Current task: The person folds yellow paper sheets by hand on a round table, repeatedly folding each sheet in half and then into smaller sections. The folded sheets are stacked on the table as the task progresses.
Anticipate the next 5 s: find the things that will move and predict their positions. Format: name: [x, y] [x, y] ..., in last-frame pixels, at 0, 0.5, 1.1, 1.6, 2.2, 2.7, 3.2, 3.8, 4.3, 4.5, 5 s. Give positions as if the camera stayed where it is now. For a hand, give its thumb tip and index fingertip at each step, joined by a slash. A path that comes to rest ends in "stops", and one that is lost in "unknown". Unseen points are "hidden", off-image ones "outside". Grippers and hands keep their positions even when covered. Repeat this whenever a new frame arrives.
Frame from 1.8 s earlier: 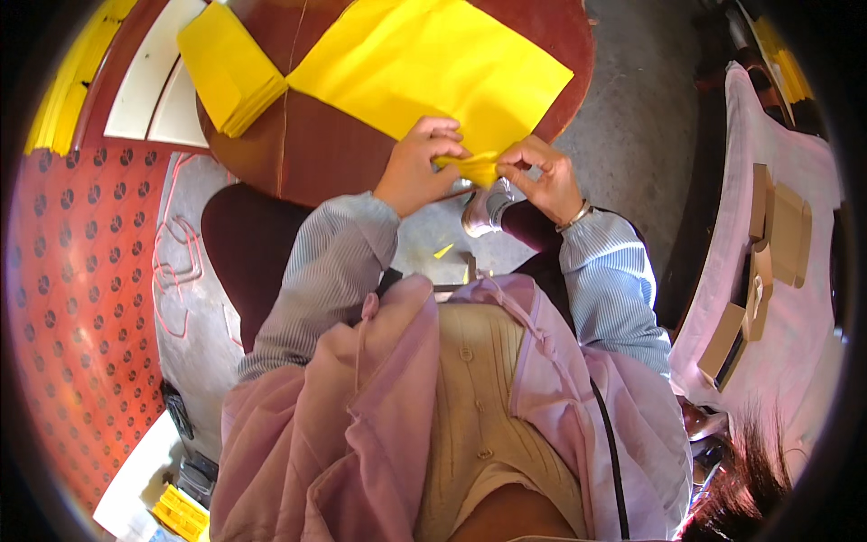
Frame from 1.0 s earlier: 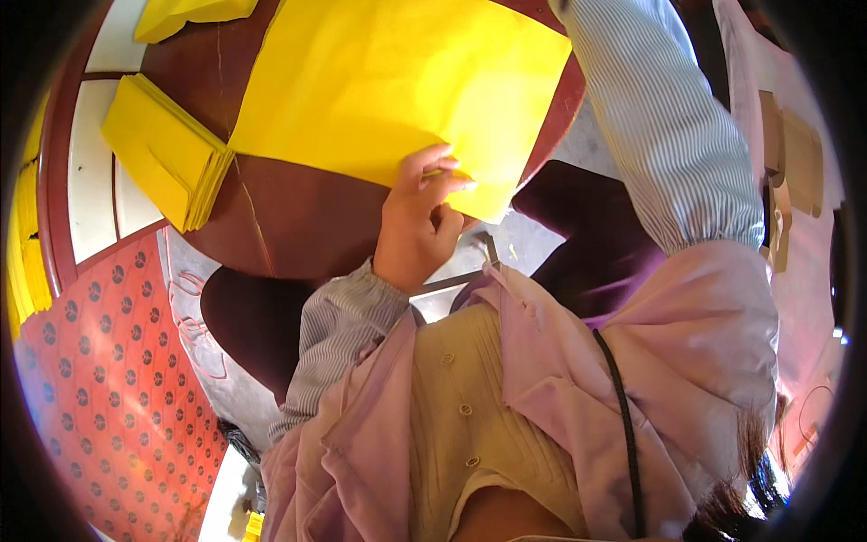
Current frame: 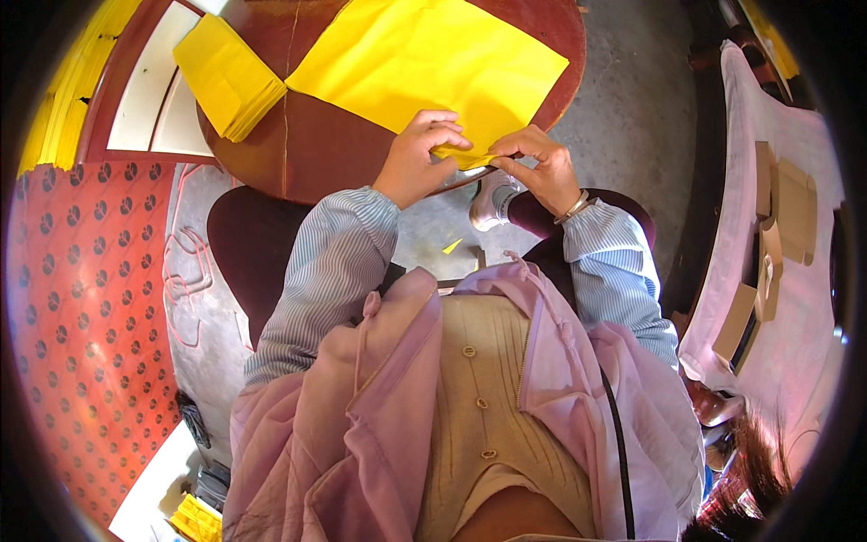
left hand: [451, 160]/[465, 148] [461, 144]/[458, 137] [464, 144]/[458, 135] [460, 147]/[460, 134] [463, 142]/[459, 132] [465, 146]/[460, 134] [460, 146]/[459, 135] [463, 143]/[460, 132] [460, 143]/[461, 134] [457, 151]/[461, 140] [460, 143]/[459, 134]

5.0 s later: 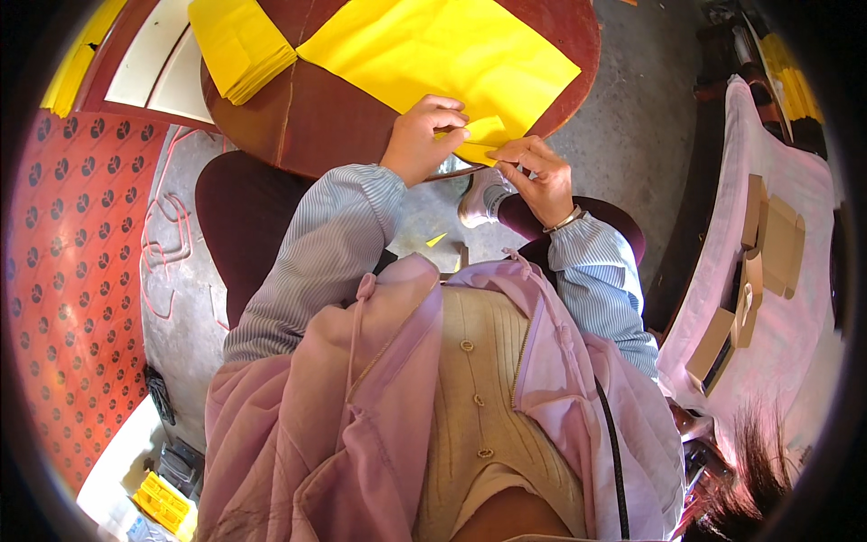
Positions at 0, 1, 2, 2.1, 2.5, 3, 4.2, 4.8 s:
right hand: [497, 166]/[497, 152] [497, 168]/[500, 160] [492, 169]/[497, 162] [491, 167]/[493, 160] [491, 166]/[498, 159] [490, 167]/[500, 152] [542, 42]/[544, 38] [566, 3]/outside

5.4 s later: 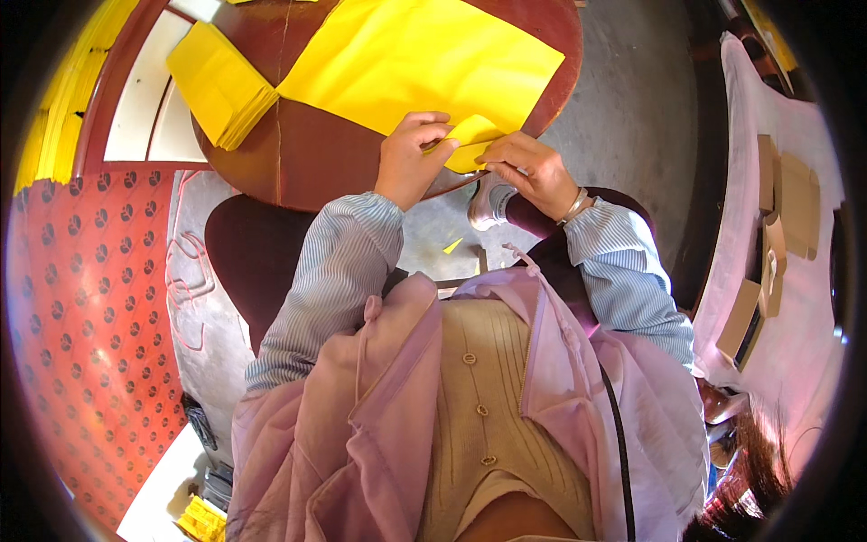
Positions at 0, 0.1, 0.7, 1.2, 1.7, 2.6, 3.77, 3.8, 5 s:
left hand: [455, 142]/[451, 133] [454, 143]/[451, 133] [461, 145]/[455, 135] [451, 149]/[456, 134] [457, 143]/[452, 133] [456, 144]/[453, 135] [461, 164]/[460, 142] [462, 163]/[460, 143] [458, 152]/[454, 140]
right hand: [491, 168]/[489, 159] [493, 164]/[492, 155] [491, 163]/[497, 152] [494, 158]/[497, 151] [493, 163]/[497, 151] [493, 163]/[496, 152] [490, 163]/[498, 155] [490, 162]/[498, 154] [527, 135]/[529, 131]

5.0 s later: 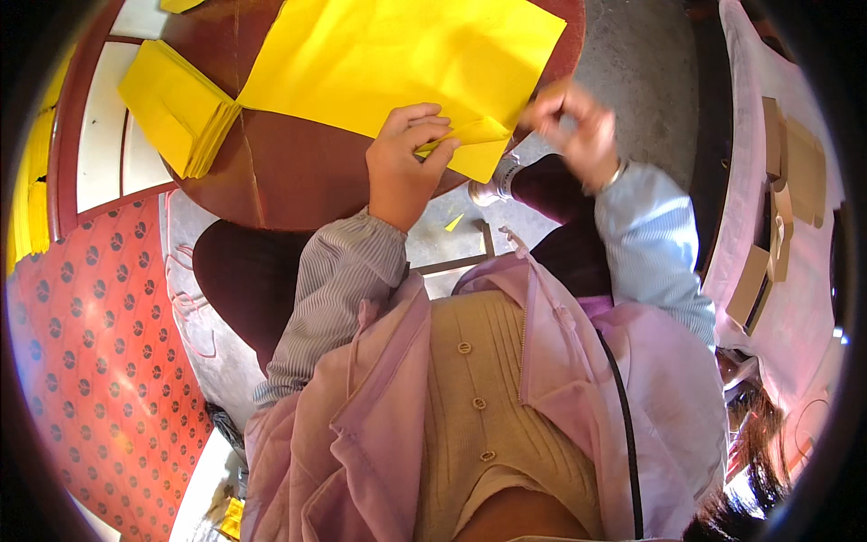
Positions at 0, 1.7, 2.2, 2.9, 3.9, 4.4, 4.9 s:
right hand: [529, 116]/[532, 112] [494, 151]/[498, 143] [491, 155]/[498, 143] [494, 155]/[495, 143] [492, 155]/[495, 142] [491, 157]/[500, 136] [498, 162]/[503, 150]

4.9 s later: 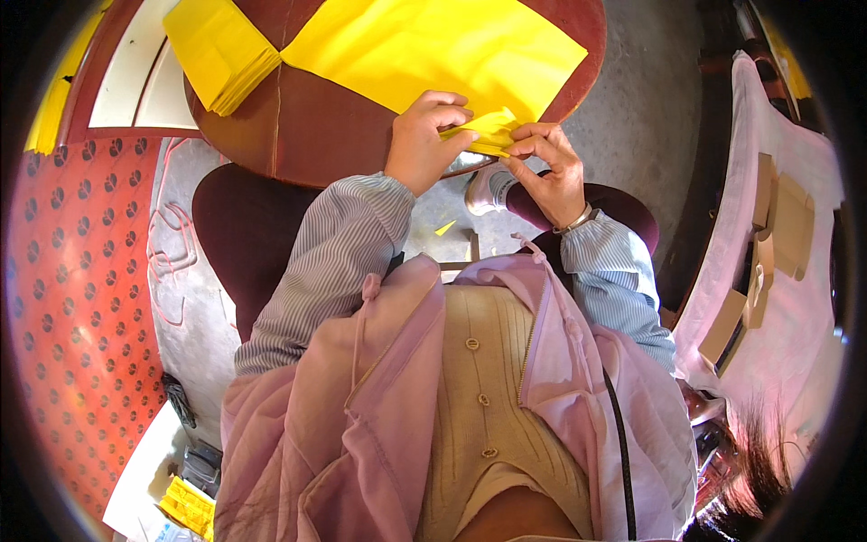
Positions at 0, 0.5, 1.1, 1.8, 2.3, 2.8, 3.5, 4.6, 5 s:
stack of large yellow paper sheets: [436, 49] [435, 49] [435, 48] [422, 66] [431, 70] [451, 72] [464, 67] stops
left hand: [471, 135]/[466, 122] [472, 135]/[468, 121] [472, 135]/[466, 122] [501, 153]/[501, 120] [341, 89]/[339, 69] [354, 46]/[328, 13] [365, 53]/[340, 27] [355, 43]/[325, 17] [342, 39]/[323, 16]
right hand: [507, 161]/[514, 150] [508, 161]/[516, 153] [509, 162]/[516, 154] [542, 138]/[518, 118] [570, 147]/[533, 124] [588, 155]/[556, 128] [587, 133]/[573, 116] [592, 140]/[580, 123] [589, 138]/[578, 123]

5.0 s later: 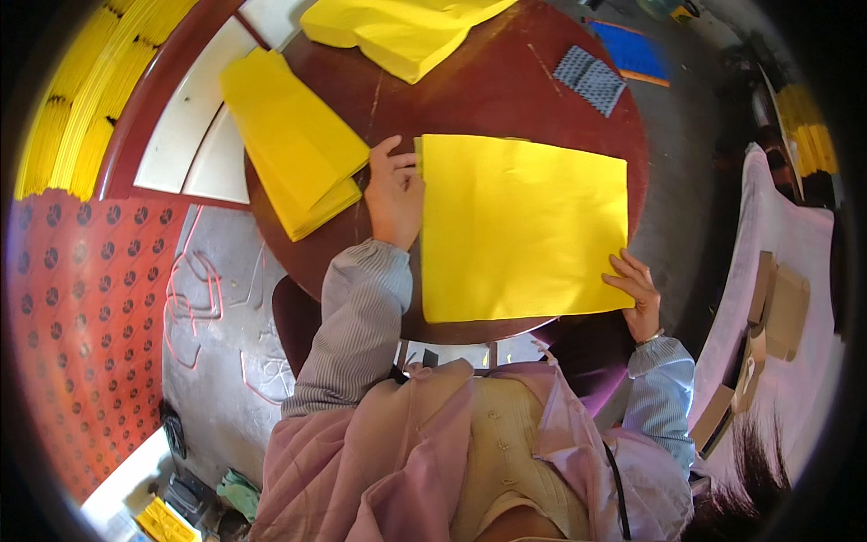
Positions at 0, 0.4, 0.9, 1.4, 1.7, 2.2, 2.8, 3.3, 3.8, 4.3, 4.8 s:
stack of large yellow paper sheets: [524, 228] [526, 225] [526, 225] [524, 234] [532, 238] [537, 244] [532, 235] stops
left hand: [415, 173]/[398, 140] [432, 164]/[421, 147] [491, 235]/[501, 218] [572, 336]/[586, 323] [567, 343]/[588, 332] [589, 327]/[588, 292] [494, 192]/[483, 189] [512, 157]/[496, 148] [514, 152]/[503, 145] [508, 153]/[507, 141] [500, 192]/[509, 177]
right hand: [613, 289]/[606, 276] [610, 290]/[604, 276] [608, 291]/[603, 277] [605, 292]/[602, 277] [604, 291]/[603, 275] [608, 284]/[609, 262] [603, 285]/[605, 266] [605, 283]/[607, 263] [604, 283]/[607, 265] [607, 280]/[611, 260] [610, 278]/[613, 260]

